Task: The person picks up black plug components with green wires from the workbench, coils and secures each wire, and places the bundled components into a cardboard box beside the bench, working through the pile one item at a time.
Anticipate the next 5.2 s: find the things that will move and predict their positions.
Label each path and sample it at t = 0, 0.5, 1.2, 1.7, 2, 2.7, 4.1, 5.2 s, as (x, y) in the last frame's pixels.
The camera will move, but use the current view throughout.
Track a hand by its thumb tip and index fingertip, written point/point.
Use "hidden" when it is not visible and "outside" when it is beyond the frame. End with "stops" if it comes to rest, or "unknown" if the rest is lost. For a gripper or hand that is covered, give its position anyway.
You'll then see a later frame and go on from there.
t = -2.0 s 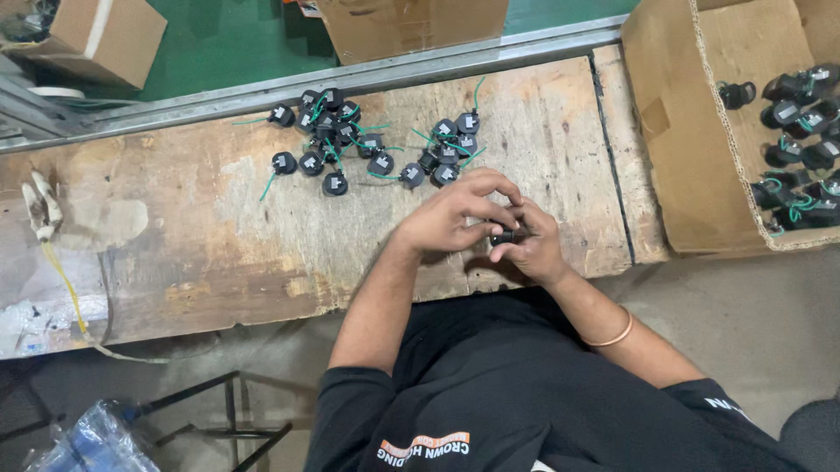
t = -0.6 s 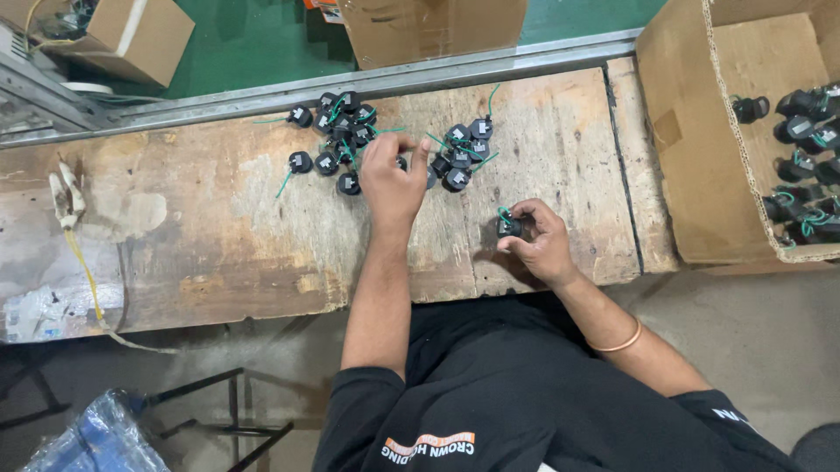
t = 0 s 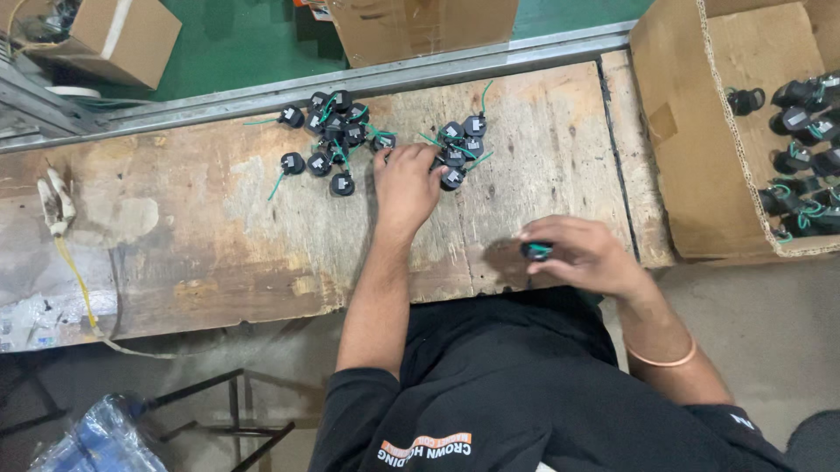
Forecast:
black plug with green wire: (433, 163) (431, 164) (536, 210) (515, 224) (508, 229) (499, 261) hidden hidden
black plug with green wire: (450, 178) (450, 178) (450, 178) (450, 178) (450, 178) (459, 174) (500, 230) (502, 237)
left hand: (442, 171)/(437, 152) (429, 173)/(431, 155) (509, 220)/(520, 204) (503, 219)/(506, 212) (518, 220)/(505, 202) (464, 187)/(468, 168) (494, 213)/(501, 203) (406, 149)/(381, 161)
right hand: (529, 269)/(518, 240) (704, 187)/(760, 166) (520, 221)/(518, 195) (499, 238)/(503, 215) (496, 243)/(503, 207) (499, 237)/(494, 205) (482, 243)/(483, 221) (482, 245)/(484, 213)

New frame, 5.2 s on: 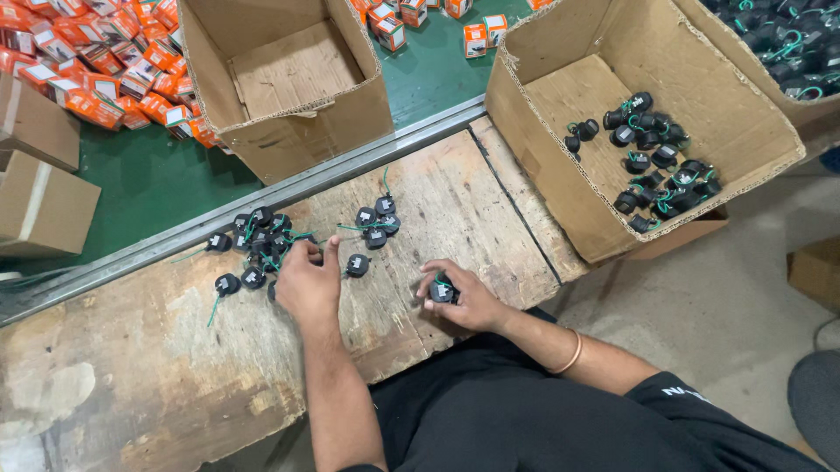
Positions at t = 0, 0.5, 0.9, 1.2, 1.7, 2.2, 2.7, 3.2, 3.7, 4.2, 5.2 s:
black plug with green wire: (357, 265) (362, 260) (356, 261) (380, 253) (436, 290) (442, 277) (441, 279) (451, 284) (449, 302) (450, 299) (464, 282)
black plug with green wire: (388, 224) (388, 224) (388, 224) (388, 224) (388, 224) (388, 224) (388, 224) (388, 224) (388, 224) (386, 239) (443, 273)
left hand: (336, 239)/(316, 256) (357, 259)/(348, 258) (371, 262)/(369, 250) (360, 252)/(358, 243) (415, 268)/(424, 258) (434, 282)/(430, 271) (432, 267)/(431, 262) (381, 239)/(362, 223) (376, 246)/(364, 225) (369, 237)/(366, 229) (439, 278)/(433, 268)
right hand: (429, 304)/(422, 275) (430, 302)/(425, 291) (432, 293)/(428, 277) (430, 296)/(427, 264) (428, 313)/(424, 283) (436, 292)/(437, 268) (432, 296)/(440, 269) (431, 299)/(439, 279) (426, 314)/(439, 298) (425, 308)/(427, 284) (440, 290)/(442, 264)

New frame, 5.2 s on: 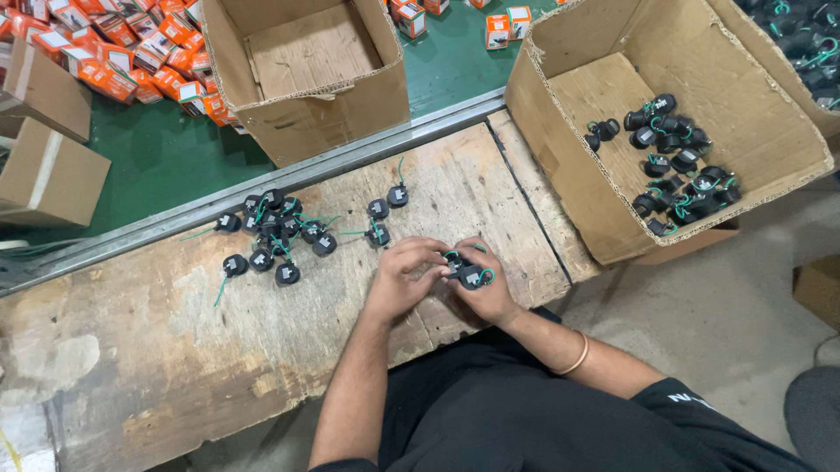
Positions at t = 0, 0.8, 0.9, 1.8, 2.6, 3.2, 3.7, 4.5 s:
black plug with green wire: (472, 277) (467, 280) (467, 280) (469, 279) (492, 267) (487, 269) (487, 277) hidden
black plug with green wire: (453, 266) (448, 273) (447, 274) (451, 274) (471, 259) (469, 257) (469, 265) hidden
black plug with green wire: (378, 235) (378, 235) (378, 235) (378, 235) (392, 233) (450, 273) (449, 282) (651, 140)
black plug with green wire: (378, 208) (378, 208) (378, 208) (378, 208) (378, 208) (378, 208) (378, 208) (391, 237)
left hand: (447, 271)/(442, 261) (447, 270)/(442, 261) (447, 271)/(444, 263) (449, 266)/(443, 258) (377, 231)/(358, 212) (432, 254)/(440, 245) (449, 269)/(437, 259) (380, 227)/(371, 219)
right hand: (447, 283)/(450, 257) (442, 286)/(446, 259) (441, 285)/(446, 259) (442, 288)/(448, 264) (479, 268)/(466, 250) (466, 276)/(459, 249) (460, 289)/(463, 257) (674, 150)/(690, 110)

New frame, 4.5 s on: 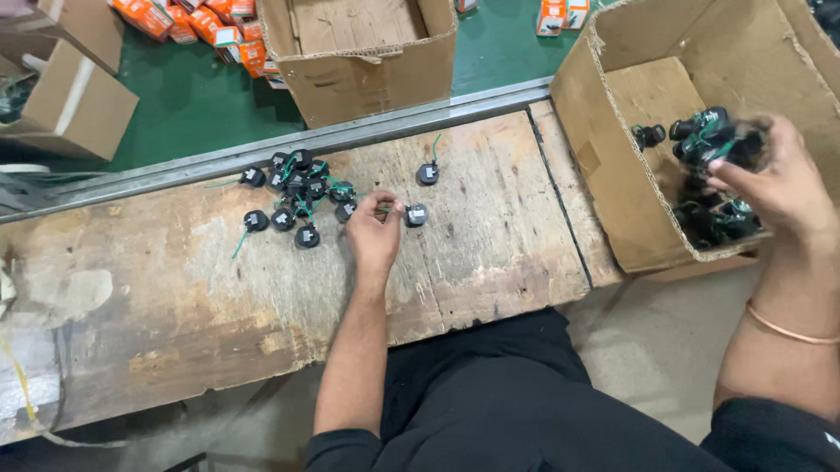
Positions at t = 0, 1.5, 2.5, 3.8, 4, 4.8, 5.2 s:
black plug with green wire: (415, 215) (479, 260) hidden hidden hidden hidden hidden
black plug with green wire: (427, 173) (427, 173) (466, 262) (481, 261) (476, 256) (482, 268) hidden
black plug with green wire: (340, 193) (340, 193) (340, 193) (396, 197) (454, 237) (465, 265) (478, 265)
left hand: (401, 204)/(393, 195) (454, 215)/(441, 199) (460, 247)/(466, 237) (397, 202)/(375, 183) (449, 231)/(442, 221) (470, 252)/(458, 239) (367, 193)/(350, 188)
right hand: (718, 166)/(742, 127) (453, 276)/(454, 257) (446, 273)/(447, 254) (464, 260)/(459, 249) (457, 272)/(464, 237) (456, 280)/(461, 254) (477, 287)/(480, 251)

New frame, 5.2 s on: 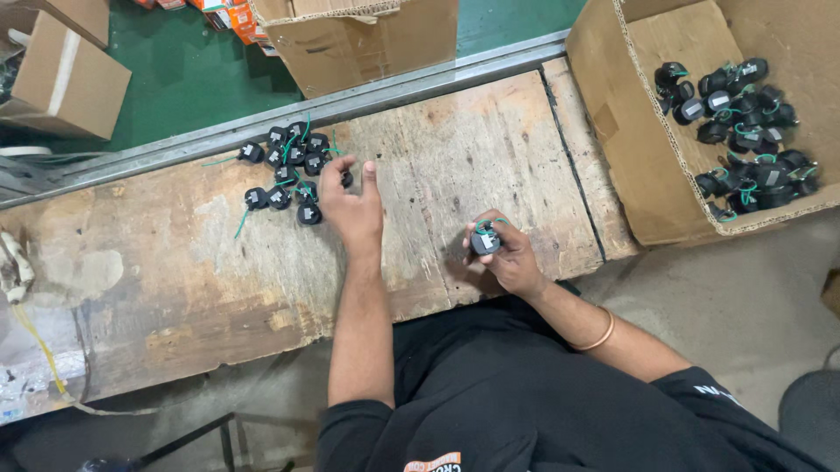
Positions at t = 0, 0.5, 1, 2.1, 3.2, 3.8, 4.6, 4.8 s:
black plug with green wire: (484, 240) (487, 248) (489, 252) (503, 252) (502, 254) (505, 260) (501, 255) (498, 254)
black plug with green wire: (315, 164) (327, 164) hidden (476, 244) (480, 245) (481, 249) (489, 235) (487, 235)
black plug with green wire: (344, 178) (372, 190) (396, 200) stops
black plug with green wire: (318, 143) (339, 147) (347, 156) stops
left hand: (371, 166)/(353, 161) (372, 181)/(358, 158) (390, 174)/(391, 168) (465, 220)/(470, 214) (481, 236)/(464, 228) (459, 228)/(448, 222) (477, 236)/(477, 223) (475, 233)/(474, 221)
right hand: (485, 261)/(488, 225) (490, 271)/(488, 233) (492, 279)/(490, 235) (470, 267)/(474, 235) (466, 259)/(483, 231) (469, 266)/(481, 237) (481, 250)/(491, 225) (480, 250)/(489, 225)

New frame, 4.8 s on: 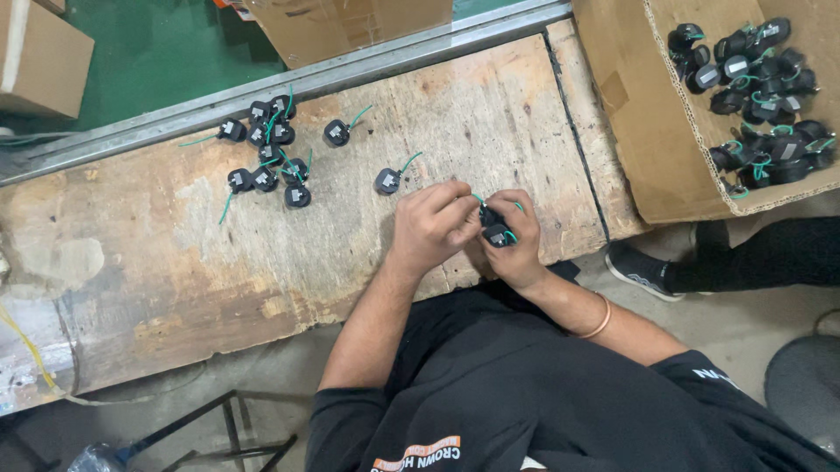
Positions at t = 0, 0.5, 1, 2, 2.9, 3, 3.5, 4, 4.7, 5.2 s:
black plug with green wire: (497, 235) (498, 238) (510, 233) (792, 134) hidden hidden hidden hidden hidden hidden
black plug with green wire: (487, 216) (486, 218) (485, 217) (770, 102) hidden hidden hidden hidden hidden hidden
black plug with green wire: (386, 181) (386, 181) (386, 181) (409, 176) (461, 210) (468, 216) (485, 208) (482, 221) (486, 211) hidden
black plug with green wire: (336, 132) (336, 132) (336, 132) (336, 132) (336, 132) (336, 132) (336, 132) (336, 132) (452, 191) (485, 213)
left hand: (474, 214)/(473, 201) (474, 209)/(471, 200) (374, 190)/(379, 191) (401, 166)/(401, 154) (453, 194)/(451, 180) (461, 201)/(466, 191) (476, 215)/(469, 205) (403, 156)/(396, 153) (450, 184)/(444, 175) (479, 200)/(483, 187)
right hand: (478, 230)/(488, 204) (480, 231)/(487, 204) (473, 229)/(485, 202) (727, 124)/(783, 95) (478, 234)/(475, 177) (460, 234)/(459, 211) (475, 225)/(474, 198) (465, 230)/(471, 213) (471, 222)/(479, 175) (473, 218)/(476, 209)

